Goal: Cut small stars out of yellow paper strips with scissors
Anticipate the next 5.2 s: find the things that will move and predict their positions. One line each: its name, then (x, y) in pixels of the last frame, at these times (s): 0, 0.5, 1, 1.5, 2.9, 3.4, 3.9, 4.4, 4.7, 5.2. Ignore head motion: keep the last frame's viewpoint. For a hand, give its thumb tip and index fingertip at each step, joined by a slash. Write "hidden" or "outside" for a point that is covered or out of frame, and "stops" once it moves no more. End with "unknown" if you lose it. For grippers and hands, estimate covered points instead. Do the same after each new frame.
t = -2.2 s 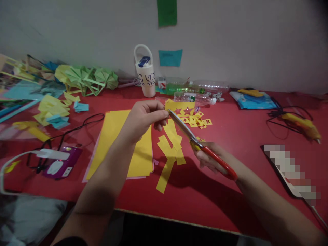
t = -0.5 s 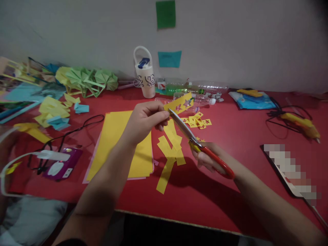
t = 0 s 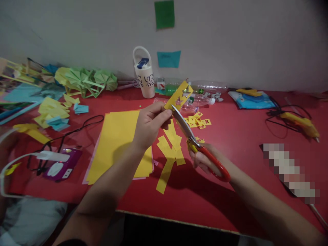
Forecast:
yellow paper strip with star cutouts: (178, 96) (178, 96) (179, 95) (182, 99) (179, 116) (184, 115) (175, 107) stops
left hand: (172, 111)/(168, 121) (173, 111)/(167, 121) (172, 111)/(169, 120) (169, 111)/(163, 118) (166, 116)/(164, 118) (170, 115)/(167, 118) (168, 111)/(164, 114) stops

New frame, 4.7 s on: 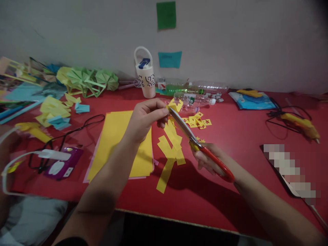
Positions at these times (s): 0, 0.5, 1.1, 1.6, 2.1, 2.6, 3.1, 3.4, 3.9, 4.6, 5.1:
red-handled scissors: (198, 143) (197, 143) (197, 144) (196, 144) (197, 144) (196, 145) (206, 129) (204, 131) (214, 118) (207, 128) (200, 135)
yellow paper strip with star cutouts: (176, 109) (176, 108) (177, 114) (183, 111) (184, 111) (183, 110) (183, 131) (193, 142) (203, 124) hidden hidden
left hand: (169, 111)/(164, 114) (168, 111)/(164, 115) (167, 112)/(164, 113) (172, 114)/(168, 117) (173, 114)/(166, 117) (173, 113)/(168, 116) (181, 122)/(176, 123) (192, 129)/(187, 130) (193, 142)/(193, 146) (174, 147)/(176, 138) (165, 149)/(164, 145)
right hand: (190, 153)/(203, 161) (189, 153)/(202, 161) (189, 154)/(202, 162) (190, 155)/(200, 164) (190, 153)/(200, 163) (188, 154)/(199, 161) (193, 135)/(202, 149) (190, 139)/(201, 145) (200, 123)/(209, 128) (196, 131)/(200, 135) (191, 140)/(196, 146)

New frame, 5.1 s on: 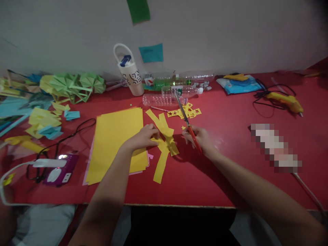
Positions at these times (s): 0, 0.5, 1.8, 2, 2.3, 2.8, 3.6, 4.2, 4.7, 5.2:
red-handled scissors: (188, 125) (185, 129) (200, 122) (195, 124) (191, 123) (195, 124) (200, 118) (188, 133) stops
yellow paper strip with pencil marks: (168, 141) (167, 135) (177, 132) (170, 135) (168, 136) (165, 119) (164, 117) (157, 114) (158, 117) (158, 117)
left hand: (158, 143)/(157, 140) (169, 137)/(165, 131) (182, 149)/(181, 139) (183, 141)/(181, 146) (179, 133)/(177, 145) (178, 117)/(178, 129) (175, 115)/(178, 124) (165, 108)/(168, 119) (168, 111)/(168, 123) (170, 112)/(170, 124)
right hand: (179, 131)/(186, 136) (176, 138)/(182, 141) (184, 129)/(190, 134) (179, 131)/(186, 136) (178, 132)/(185, 138) (184, 130)/(190, 137) (191, 125)/(194, 133) (179, 142)/(187, 146) stops

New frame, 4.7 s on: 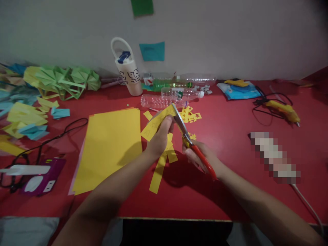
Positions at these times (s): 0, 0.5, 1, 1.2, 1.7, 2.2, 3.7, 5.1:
red-handled scissors: (189, 141) (190, 140) (190, 141) (190, 141) (189, 141) (190, 141) (192, 134) (192, 138)
yellow paper strip with pencil marks: (157, 122) (158, 122) (158, 123) (158, 123) (157, 123) (158, 124) (163, 112) (172, 125)
left hand: (169, 115)/(169, 129) (171, 117)/(170, 130) (170, 117)/(170, 131) (170, 116)/(170, 131) (170, 117)/(170, 131) (170, 117)/(170, 131) (162, 105)/(170, 114) (173, 113)/(165, 119)
right hand: (181, 149)/(188, 155) (182, 149)/(190, 155) (182, 149)/(189, 155) (182, 149)/(189, 155) (182, 148)/(189, 156) (182, 148)/(191, 156) (185, 141)/(192, 149) (188, 144)/(193, 155)

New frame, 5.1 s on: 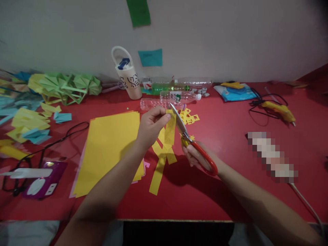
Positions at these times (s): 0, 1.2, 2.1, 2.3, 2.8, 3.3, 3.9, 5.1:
red-handled scissors: (189, 139) (189, 138) (189, 138) (189, 137) (195, 135) (189, 141) stops
yellow paper strip with pencil marks: (170, 126) (170, 126) (161, 124) (161, 124) (170, 119) (154, 120) (149, 116) (143, 113)
left hand: (170, 116)/(163, 122) (170, 115)/(164, 122) (167, 114)/(165, 117) (165, 110)/(163, 115) (183, 132)/(175, 134) (171, 109)/(166, 125) (164, 112)/(160, 122) (162, 115)/(156, 126)
right hand: (185, 145)/(191, 156) (185, 144)/(192, 154) (182, 145)/(192, 154) (184, 144)/(192, 154) (193, 139)/(192, 154) (183, 146)/(191, 158) (184, 151)/(190, 159) (181, 151)/(190, 159)

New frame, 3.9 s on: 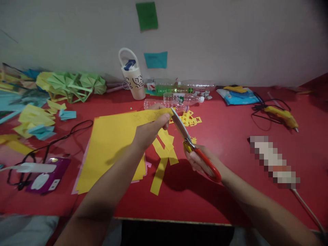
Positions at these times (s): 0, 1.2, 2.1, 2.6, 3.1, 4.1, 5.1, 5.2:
yellow paper strip with pencil marks: (154, 116) (149, 113) (146, 112) (149, 113) (154, 119) (156, 119) (152, 103) (153, 98)
left hand: (169, 113)/(165, 123) (167, 115)/(161, 126) (163, 118)/(156, 128) (167, 115)/(161, 127) (172, 113)/(166, 125) (174, 111)/(167, 128) (168, 112)/(165, 121) (166, 111)/(165, 116)

